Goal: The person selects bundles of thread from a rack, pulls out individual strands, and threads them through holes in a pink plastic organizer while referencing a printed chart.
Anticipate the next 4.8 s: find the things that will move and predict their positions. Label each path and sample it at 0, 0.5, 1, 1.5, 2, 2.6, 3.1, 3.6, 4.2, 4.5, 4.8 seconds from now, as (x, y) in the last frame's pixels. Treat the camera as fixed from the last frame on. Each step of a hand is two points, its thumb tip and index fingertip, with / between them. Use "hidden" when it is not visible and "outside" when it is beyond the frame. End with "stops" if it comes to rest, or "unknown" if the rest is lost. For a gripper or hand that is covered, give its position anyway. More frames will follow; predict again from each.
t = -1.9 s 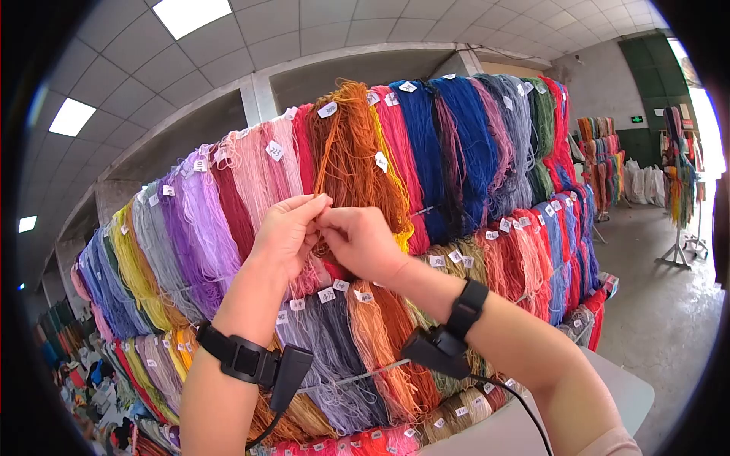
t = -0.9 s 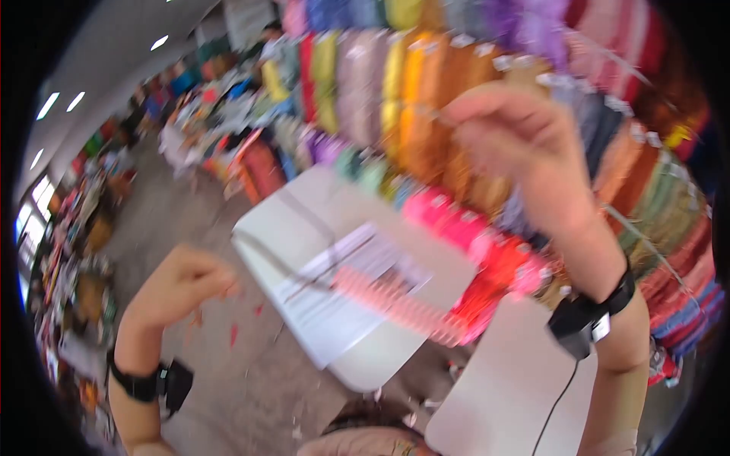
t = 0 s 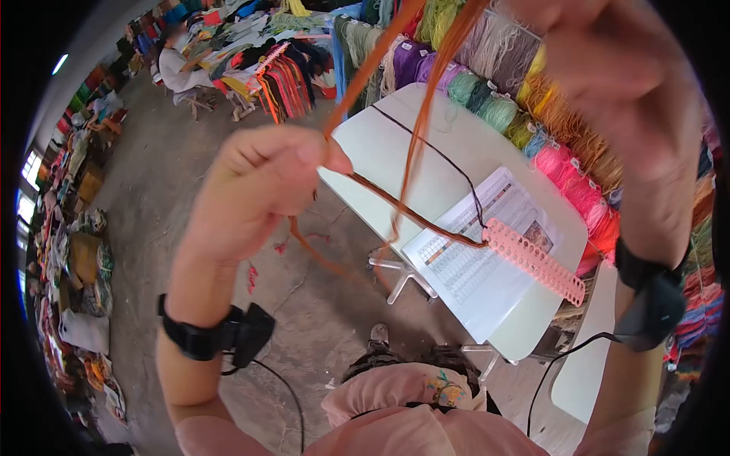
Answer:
pink plastic thread organizer: (534, 261) (534, 261) (519, 291) (514, 311) (516, 313) (509, 312) (501, 313) (492, 308) (504, 299) (507, 286) (509, 286)
orange thread strands: (422, 120) (637, 183) (560, 221) (554, 222) (557, 223) (549, 233) (538, 236) (382, 254) (474, 267) stops
left hand: (312, 151)/(334, 175) (409, 247)/(416, 247) (508, 250)/(506, 251) (497, 245)/(500, 246) (502, 241)/(504, 243) (471, 239)/(473, 243) (481, 250)/(473, 254) (298, 211)/(299, 206) (492, 225)/(506, 206) (475, 224)/(484, 201) (474, 223)/(484, 201)
right hand: (501, 73)/(472, 98) (665, 168)/(663, 163) (522, 252)/(519, 248) (509, 264)/(512, 232) (513, 258)/(515, 234) (504, 261)/(508, 237) (500, 260)/(502, 240) (494, 273)/(498, 242) (508, 301)/(515, 268) (512, 292)/(515, 260) (513, 289)/(515, 257)

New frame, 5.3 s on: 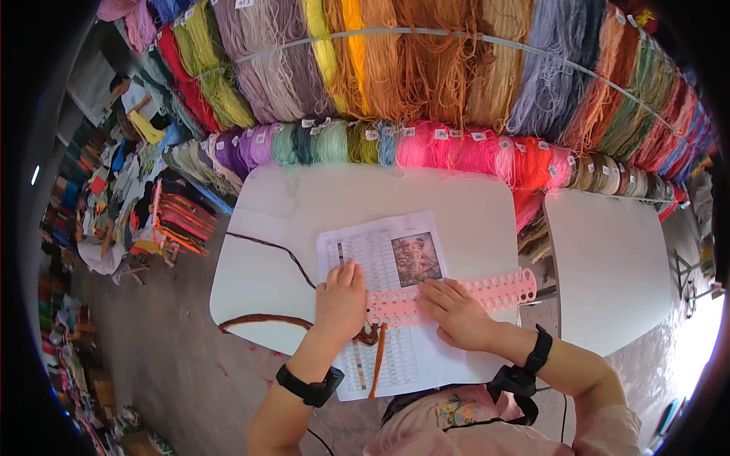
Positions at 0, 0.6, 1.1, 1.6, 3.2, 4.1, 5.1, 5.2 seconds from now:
black thread strands: hidden hidden hidden hidden hidden (457, 209) outside outside
left hand: (363, 296)/(356, 268) (396, 252)/(408, 231) unknown
right hand: (443, 326)/(424, 301) (659, 207)/(651, 198) unknown

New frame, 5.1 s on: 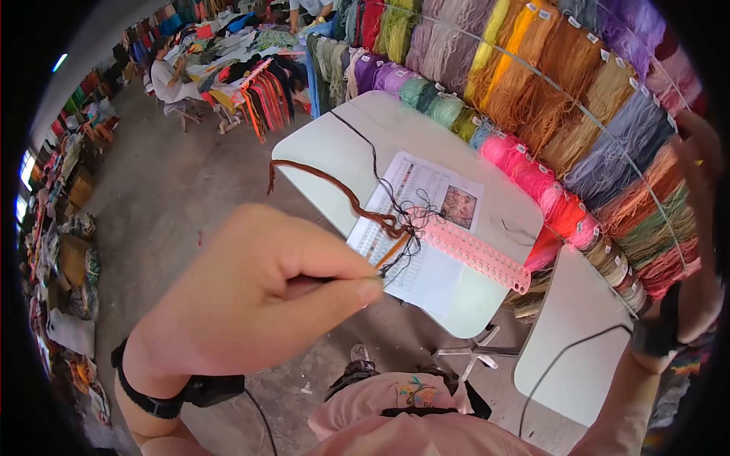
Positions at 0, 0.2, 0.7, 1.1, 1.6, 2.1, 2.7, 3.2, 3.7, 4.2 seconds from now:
pink plastic thread organizer: (470, 251) (470, 251) (470, 251) (470, 251) (470, 251) (457, 273) (462, 275) (456, 278) (452, 279) (449, 267)
black thread strands: (401, 237) (385, 201) (292, 104) (368, 127) (437, 168) (449, 163) (450, 167) (444, 177) (292, 280) (416, 251)
brown thread strands: (336, 185) (336, 185) (336, 185) (336, 185) (336, 185) (336, 185) (336, 185) (336, 185) (336, 185) (345, 211)
left hand: (368, 295)/(370, 293) (352, 243)/(350, 249) (266, 197)/(276, 199) (294, 217)/(296, 211) (432, 244)/(432, 240) (418, 233)/(421, 231) (401, 238)/(404, 234) (417, 242)/(423, 236) (183, 272)/(185, 271) (385, 242)/(391, 219)
right hand: (655, 159)/(657, 139) (458, 249)/(444, 203) (587, 79)/(569, 74) (599, 24)/(586, 22) (444, 215)/(440, 211) (437, 247)/(426, 221) (436, 245)/(430, 224) (437, 243)/(431, 226) (428, 253)/(423, 228) (459, 274)/(467, 241)

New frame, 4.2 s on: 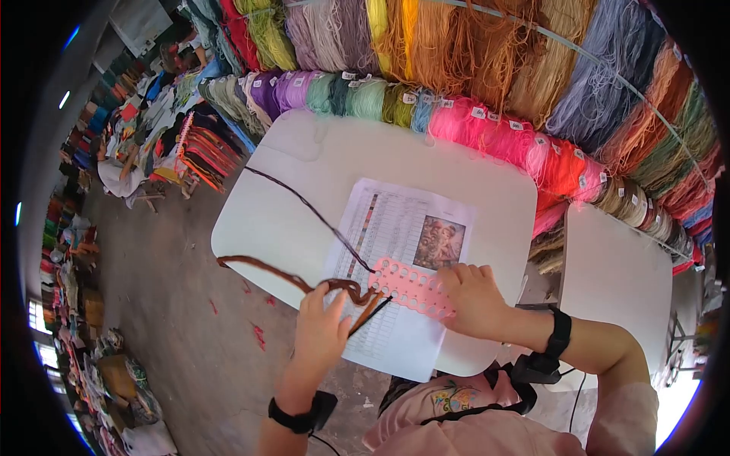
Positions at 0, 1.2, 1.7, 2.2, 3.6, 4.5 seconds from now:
pink plastic thread organizer: (439, 296) (474, 284) (565, 312) stops
brown thread strands: (302, 284) (359, 309) hidden hidden hidden hidden
left hand: (348, 321)/(343, 294) (367, 268)/(378, 243) unknown
right hand: (448, 318)/(446, 277) (483, 297)/(480, 260) unknown

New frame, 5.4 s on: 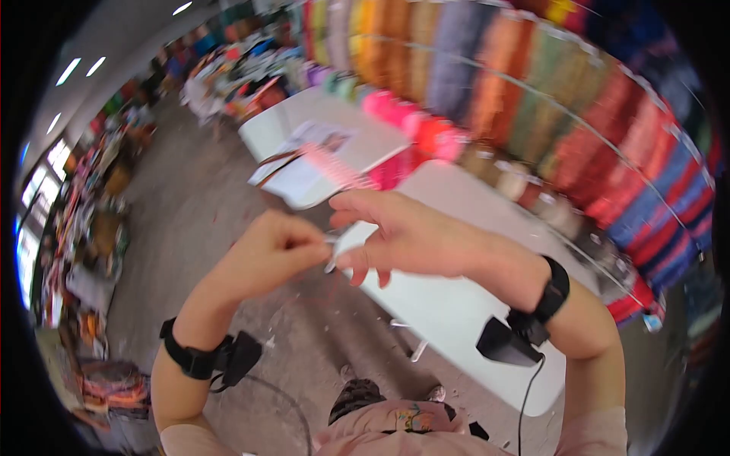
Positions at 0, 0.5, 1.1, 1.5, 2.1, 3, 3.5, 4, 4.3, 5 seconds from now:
pink plastic thread organizer: (334, 170) (334, 170) (334, 170) (321, 160) (322, 162) (331, 161) hidden hidden hidden hidden
red thread strand: (386, 143) (161, 173) (283, 125) (337, 113) (338, 109) (289, 143) hidden hidden hidden hidden
left hand: (322, 254)/(311, 264) (182, 216)/(187, 219) (246, 173)/(252, 177) (298, 147)/(302, 149) (301, 148)/(305, 149) (259, 156)/(264, 155) unknown
right hand: (354, 256)/(344, 229) (143, 85)/(139, 96) (396, 33)/(395, 30) (310, 143)/(309, 141) (306, 144)/(306, 142) (305, 150)/(307, 142) unknown

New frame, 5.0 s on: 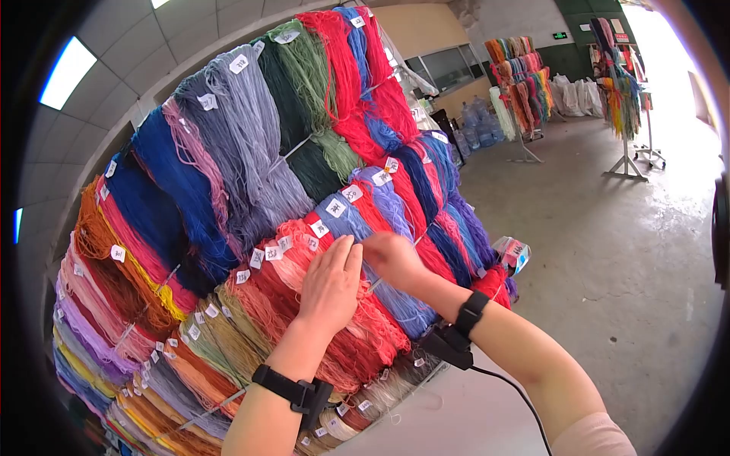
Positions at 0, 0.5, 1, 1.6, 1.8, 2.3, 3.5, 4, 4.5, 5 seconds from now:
coral red thread strand: hidden hidden (383, 228) (379, 258) (350, 376) hidden outside outside stops
left hand: (351, 272)/(355, 246) (359, 264)/(362, 234) (372, 262)/(372, 243) (374, 245)/(380, 246) outside unknown
right hand: (369, 255)/(359, 243) (381, 224)/(381, 221) (388, 225)/(389, 224) (390, 268)/(386, 266) (393, 434)/(376, 428) unknown

